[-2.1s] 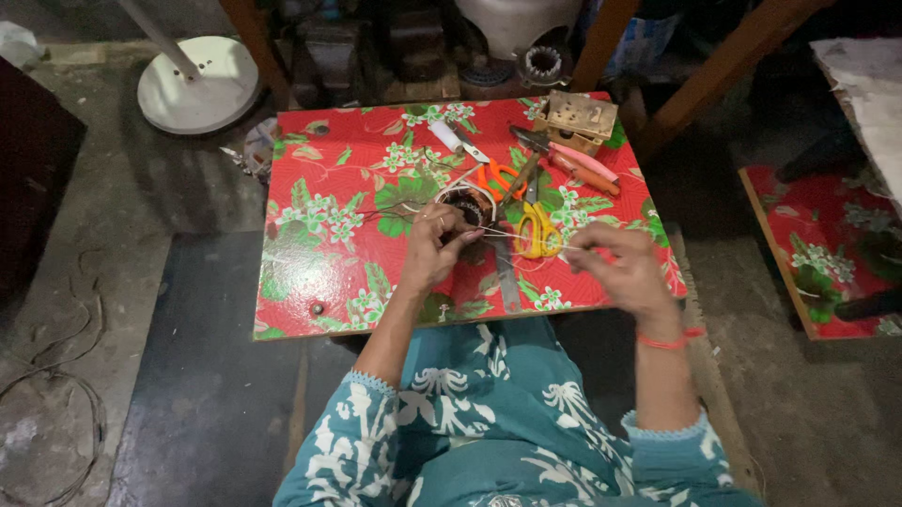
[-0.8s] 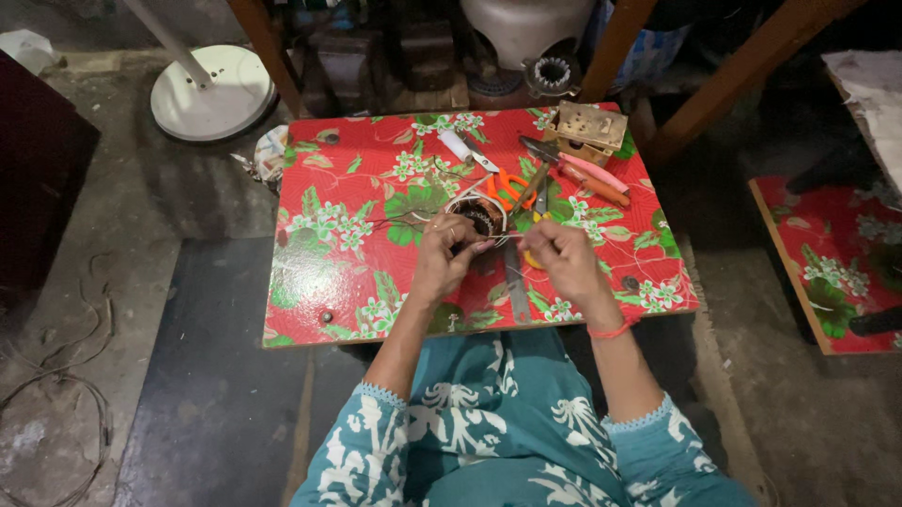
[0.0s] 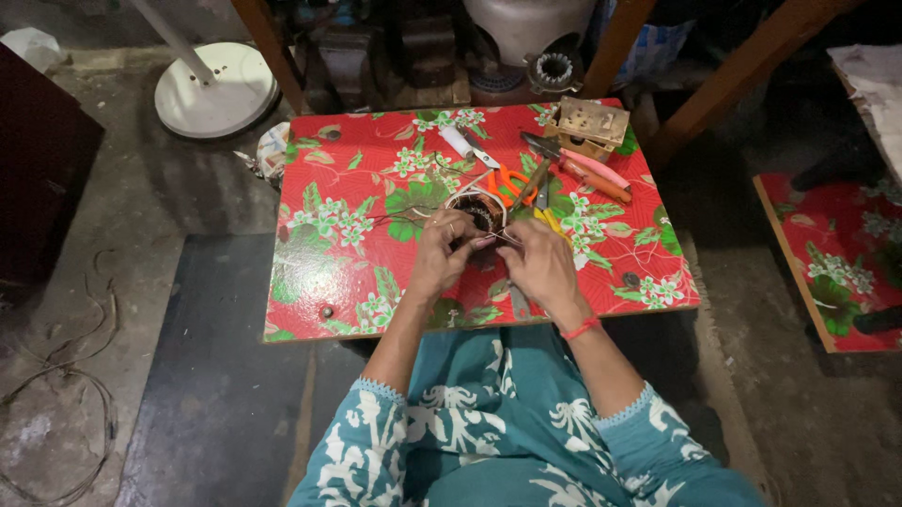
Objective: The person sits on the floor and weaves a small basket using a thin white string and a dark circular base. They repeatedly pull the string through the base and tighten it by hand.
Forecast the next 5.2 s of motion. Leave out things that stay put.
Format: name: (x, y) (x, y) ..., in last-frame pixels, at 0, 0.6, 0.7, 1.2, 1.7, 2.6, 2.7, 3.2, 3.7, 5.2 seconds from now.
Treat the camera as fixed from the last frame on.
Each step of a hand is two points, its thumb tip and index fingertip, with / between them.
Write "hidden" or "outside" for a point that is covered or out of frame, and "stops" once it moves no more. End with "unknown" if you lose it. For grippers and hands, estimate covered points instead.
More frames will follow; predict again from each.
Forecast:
thin white string: (495, 237) (492, 235) (492, 233) (490, 232) (490, 237) (484, 237) (484, 237) (486, 252) (484, 234) (474, 257)
left hand: (485, 244)/(475, 235) (484, 244)/(475, 235) (484, 244)/(476, 234) (490, 246)/(484, 222) (481, 249)/(487, 236) (474, 248)/(477, 241) (474, 249)/(476, 242) (474, 250)/(479, 239) (479, 248)/(477, 242) (466, 257)/(469, 242)
right hand: (502, 248)/(509, 234) (496, 228)/(500, 240) (496, 227)/(501, 240) (491, 228)/(501, 240) (489, 236)/(493, 248) (489, 228)/(493, 249) (488, 231)/(493, 249) (487, 262)/(502, 270) (486, 226)/(494, 236) (472, 268)/(476, 274)

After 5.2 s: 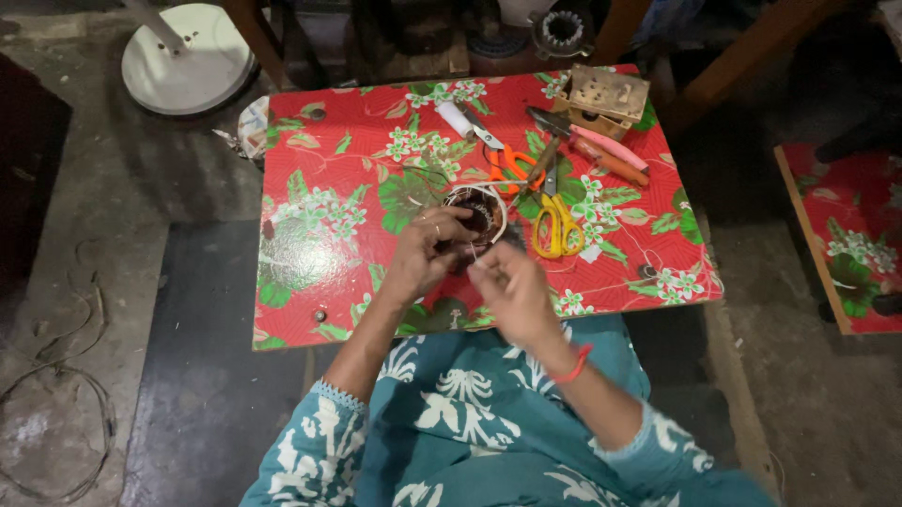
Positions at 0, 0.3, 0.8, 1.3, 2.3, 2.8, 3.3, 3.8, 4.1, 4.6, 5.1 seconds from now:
thin white string: (475, 255) (472, 266) (507, 259) (490, 250) (491, 251) (491, 254) (508, 246) (506, 259) (507, 257) (504, 256) (499, 262)
right hand: (473, 268)/(477, 274) (460, 292)/(467, 277) (544, 239)/(560, 231) (498, 242)/(492, 226) (504, 239)/(494, 228) (492, 234)/(489, 230) (519, 199)/(515, 183) (510, 196)/(505, 202) (503, 208)/(500, 198) (511, 202)/(509, 202) (503, 205)/(504, 205)

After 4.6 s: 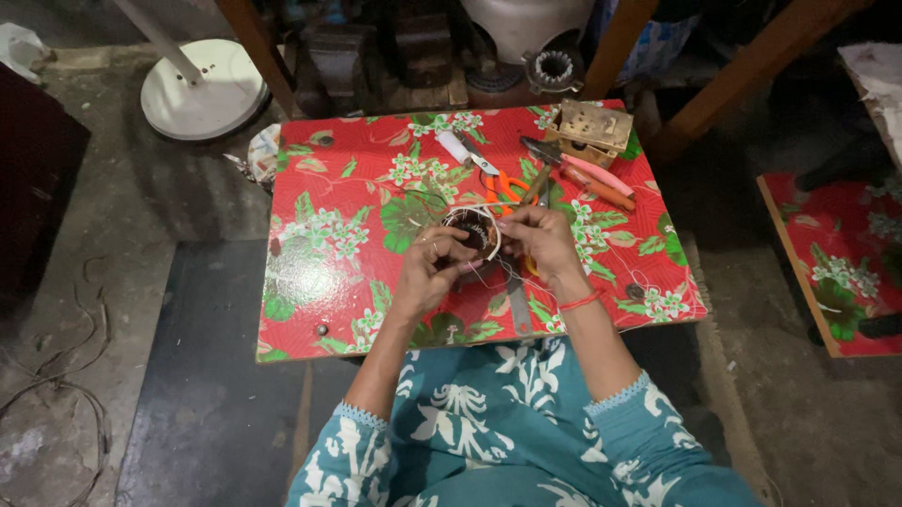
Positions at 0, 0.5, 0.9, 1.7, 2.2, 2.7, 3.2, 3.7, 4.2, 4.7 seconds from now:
thin white string: (499, 275) (495, 280) (484, 275) (486, 276) (489, 276) (480, 275) (475, 271) (533, 285) (530, 282) (524, 279)
right hand: (506, 223)/(504, 223) (498, 225)/(499, 226) (496, 270)/(490, 245) (492, 260)/(483, 238) (491, 258)/(482, 250) (494, 270)/(483, 247) (471, 321)/(485, 277) (591, 232)/(605, 223) (592, 230)/(595, 222) (600, 233)/(607, 236)

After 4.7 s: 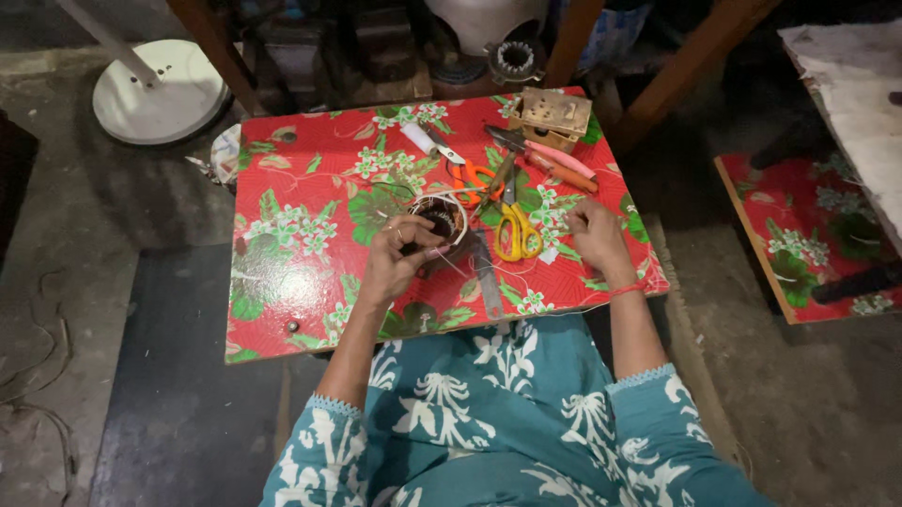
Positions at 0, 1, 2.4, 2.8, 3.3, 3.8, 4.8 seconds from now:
thin white string: (496, 268) (468, 277) (462, 269) (443, 254) (438, 257) (438, 257) (450, 267)
right hand: (568, 219)/(575, 221) (497, 255)/(497, 247) (466, 251)/(469, 245) (449, 258)/(443, 238) (445, 260)/(435, 244) (451, 262)/(432, 243) (465, 274)/(431, 241)

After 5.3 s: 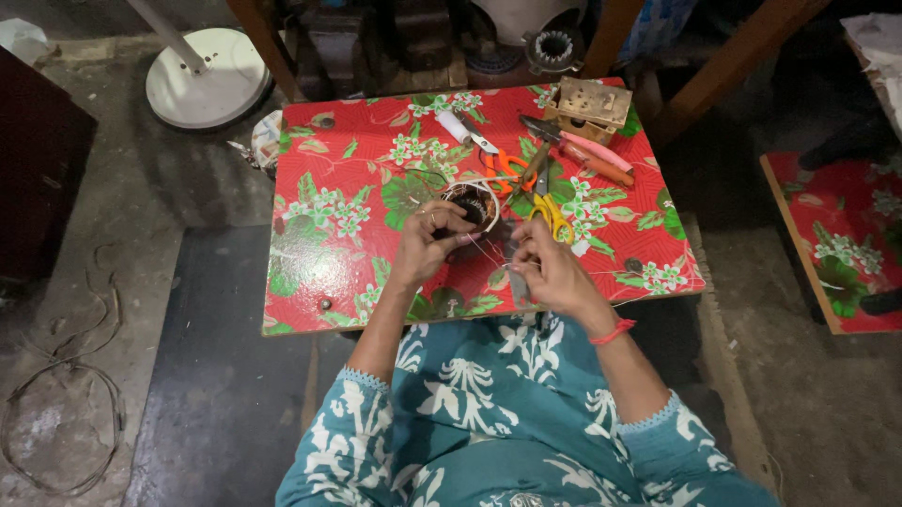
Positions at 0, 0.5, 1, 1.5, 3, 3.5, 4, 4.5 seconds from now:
thin white string: (493, 259) (487, 259) (487, 259) (483, 252) (466, 244) (459, 245) (515, 244) (613, 245)
right hand: (522, 264)/(521, 236) (504, 263)/(511, 237) (508, 263)/(514, 239) (500, 253)/(506, 232) (469, 244)/(474, 226) (466, 243)/(472, 226) (606, 191)/(599, 164) unknown

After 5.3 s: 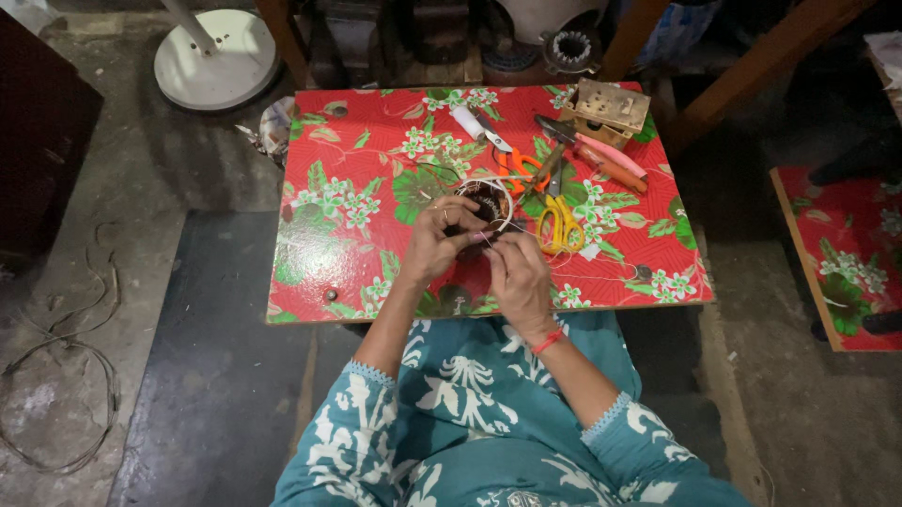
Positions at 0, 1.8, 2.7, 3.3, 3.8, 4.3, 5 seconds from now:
thin white string: (492, 245) (636, 267) (546, 256) (631, 221) (532, 246) (520, 244) (535, 251)
right hand: (489, 251)/(495, 246) outside/(896, 171) (601, 274)/(609, 259) (807, 231)/(804, 232) (605, 225)/(619, 208) (546, 262)/(556, 259) (598, 250)/(608, 231)

